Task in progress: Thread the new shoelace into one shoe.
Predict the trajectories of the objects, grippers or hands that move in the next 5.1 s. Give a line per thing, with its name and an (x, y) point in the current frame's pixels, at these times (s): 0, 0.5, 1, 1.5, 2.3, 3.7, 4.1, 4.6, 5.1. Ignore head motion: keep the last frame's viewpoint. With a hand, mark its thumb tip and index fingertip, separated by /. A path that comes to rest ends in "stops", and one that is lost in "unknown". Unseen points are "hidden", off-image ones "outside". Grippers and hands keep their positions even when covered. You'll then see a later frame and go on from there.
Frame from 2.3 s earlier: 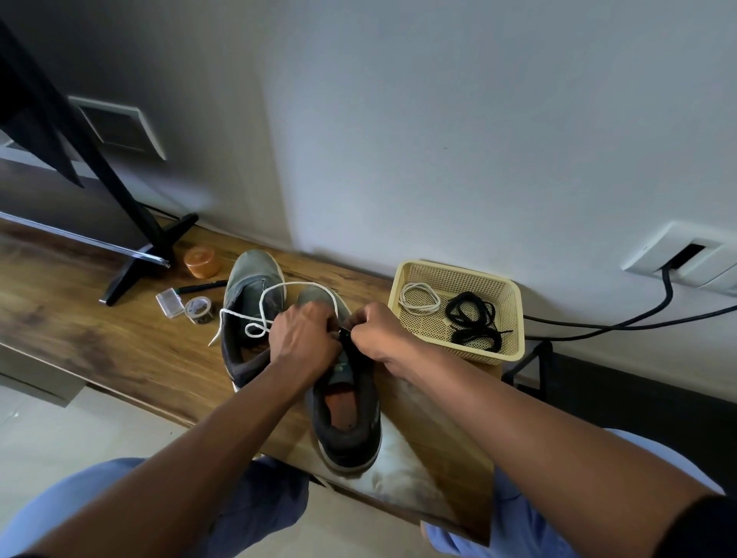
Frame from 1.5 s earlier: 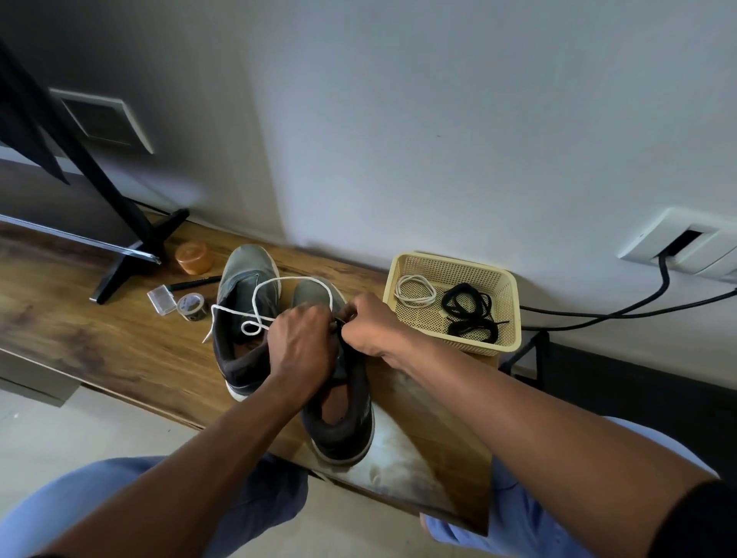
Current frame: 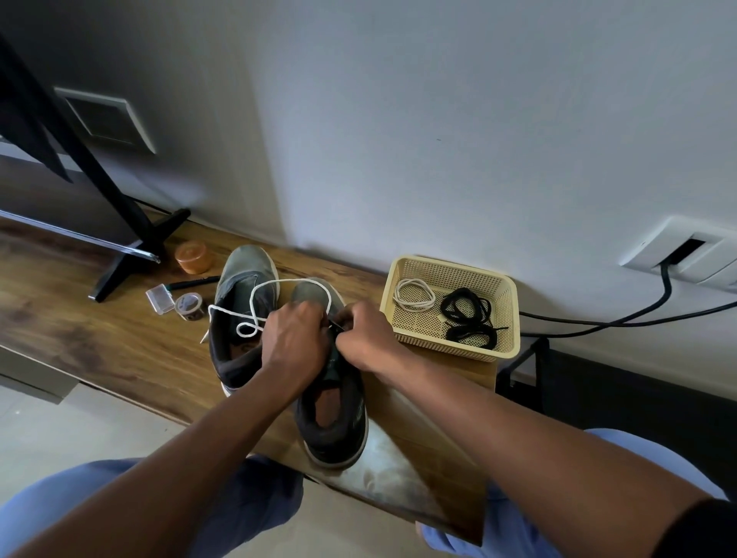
white shoelace: (256, 306) (255, 309) (254, 307) (270, 288) (343, 322) (333, 312) (331, 323) (328, 312) (311, 325)
left hand: (322, 325)/(319, 328) (322, 320)/(321, 329) (325, 327)/(330, 318) (335, 343)/(336, 329) (343, 336)/(339, 317) (333, 327)/(334, 305) (327, 341)/(326, 316) (326, 341)/(329, 312) (197, 302)/(192, 299)
right hand: (342, 339)/(333, 328) (336, 337)/(335, 327) (343, 323)/(347, 325) (340, 315)/(343, 305) (345, 313)/(339, 292) (340, 289)/(335, 281) (332, 321)/(333, 307) (343, 306)/(342, 307) (368, 275)/(358, 279)

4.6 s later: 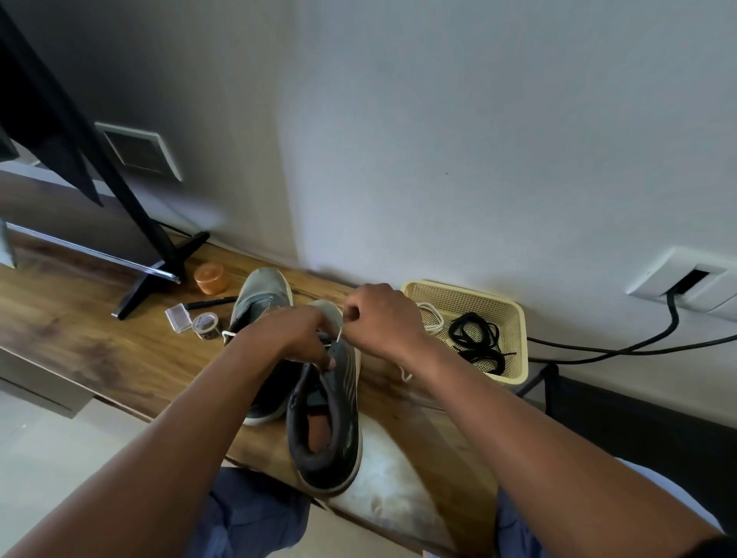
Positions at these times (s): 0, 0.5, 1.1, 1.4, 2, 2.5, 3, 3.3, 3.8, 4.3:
white shoelace: (339, 334) (321, 346) (317, 347) (320, 346) (345, 320) (346, 320) (348, 317) (349, 314) (350, 324) (349, 323)
left hand: (336, 362)/(339, 333) (214, 322)/(210, 319) (223, 320)/(221, 316) (286, 284)/(282, 268) (327, 239)/(334, 256) (336, 257)/(342, 254) (343, 251)/(343, 249) (347, 259)/(348, 257) (350, 269)/(353, 270) (343, 266)/(345, 267)
right hand: (353, 328)/(352, 329) (377, 298)/(368, 302) (346, 303)/(332, 292) (332, 289)/(325, 283) (350, 258)/(345, 251) (345, 275)/(340, 270) (354, 259)/(360, 250) (355, 263)/(362, 257) (360, 266)/(373, 258) (353, 266)/(356, 266)

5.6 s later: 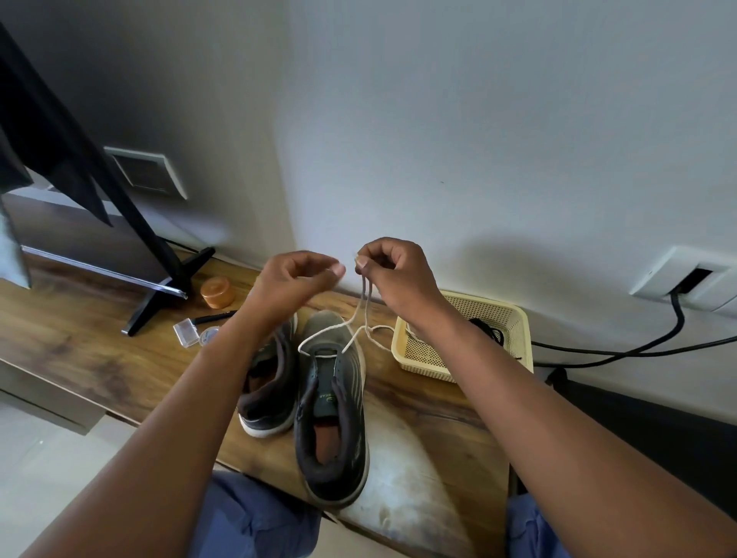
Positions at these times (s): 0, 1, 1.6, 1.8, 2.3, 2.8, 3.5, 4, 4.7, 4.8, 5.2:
white shoelace: (355, 329) (330, 276) (297, 294) (298, 284) (307, 276) (360, 341) (330, 340) (311, 328) (303, 335) stops
left hand: (344, 271)/(337, 267) (341, 368)/(333, 332) (338, 372)/(328, 338) (342, 368)/(331, 331) (350, 363)/(341, 327) (304, 320)/(306, 324) (330, 364)/(304, 372) (312, 380)/(310, 383) (286, 382)/(306, 372) stops
right hand: (362, 260)/(358, 268) (322, 143)/(311, 152) (311, 99)/(290, 101) (323, 69)/(300, 71) (332, 46)/(314, 41) (380, 260)/(383, 268) (344, 349)/(339, 352) (332, 358)/(323, 365) stops

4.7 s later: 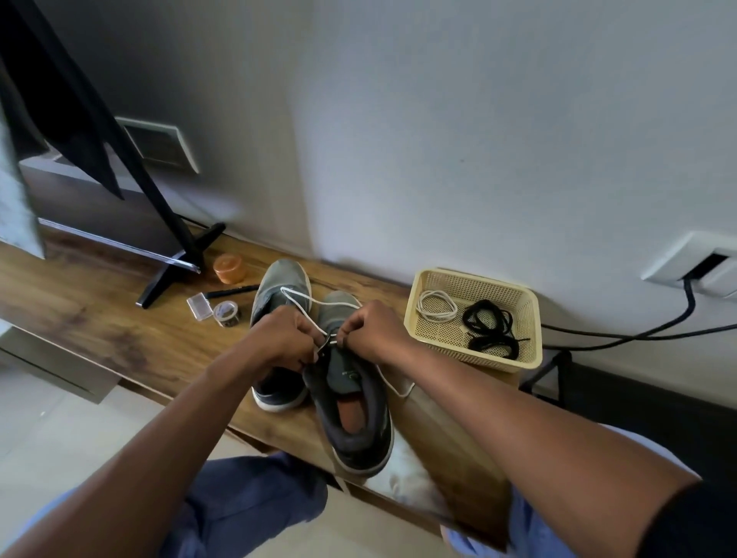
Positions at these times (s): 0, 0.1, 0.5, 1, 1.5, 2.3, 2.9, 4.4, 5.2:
left hand: (306, 361)/(325, 352) (307, 361)/(326, 351) (308, 362)/(326, 353) (310, 361)/(325, 352) (316, 355)/(329, 353) (319, 347)/(329, 344) (269, 271)/(272, 264) (320, 292)/(326, 274) (328, 293)/(332, 288)
right hand: (343, 338)/(337, 344) (346, 337)/(338, 343) (346, 340)/(339, 347) (342, 343)/(338, 350) (342, 342)/(349, 357) (340, 334)/(346, 344) (340, 351)/(329, 328) (372, 330)/(358, 319) (371, 299)/(366, 302)

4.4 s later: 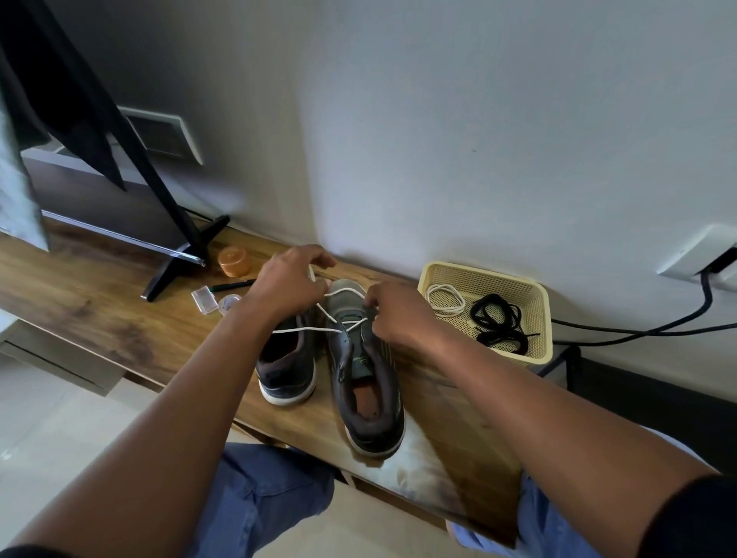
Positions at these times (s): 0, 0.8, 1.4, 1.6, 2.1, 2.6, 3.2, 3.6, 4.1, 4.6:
white shoelace: (336, 319) (339, 318) (345, 319) (344, 319) (341, 323) (363, 325) (302, 327) stops
left hand: (328, 282)/(335, 263) (337, 283)/(340, 278) (366, 288)/(370, 283) (363, 290)/(365, 286) (358, 298)/(356, 304) (353, 328)/(348, 338) (362, 319)/(359, 329) (361, 315)/(357, 325) stops
right hand: (381, 320)/(366, 310) (380, 290)/(375, 292) (372, 282)/(379, 277) (372, 289)/(375, 280) (360, 345)/(374, 325) (378, 334)/(380, 333) (395, 331)/(378, 330) stops

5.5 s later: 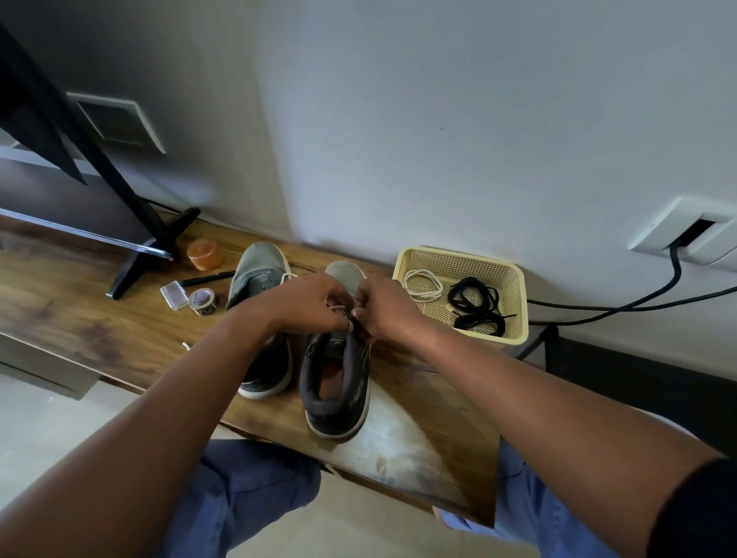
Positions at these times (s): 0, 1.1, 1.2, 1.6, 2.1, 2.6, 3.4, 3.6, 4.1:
white shoelace: (341, 308) (341, 309) (340, 308) (348, 296) (351, 305) (318, 308) (316, 306) (319, 305) (283, 293)
left hand: (347, 327)/(356, 316) (359, 328)/(349, 298) (356, 328)/(347, 299) (358, 325)/(347, 296) (321, 297)/(299, 309) (299, 322)/(300, 325) (296, 317)/(311, 318) (306, 321)/(308, 318) (222, 229)/(226, 222)
right hand: (360, 307)/(362, 312) (354, 288)/(368, 287) (365, 299)/(374, 295) (364, 220)/(370, 239) (387, 259)/(378, 246) (335, 307)/(332, 309) (319, 314)/(322, 323) (319, 310)/(314, 306) (321, 323)/(317, 313)

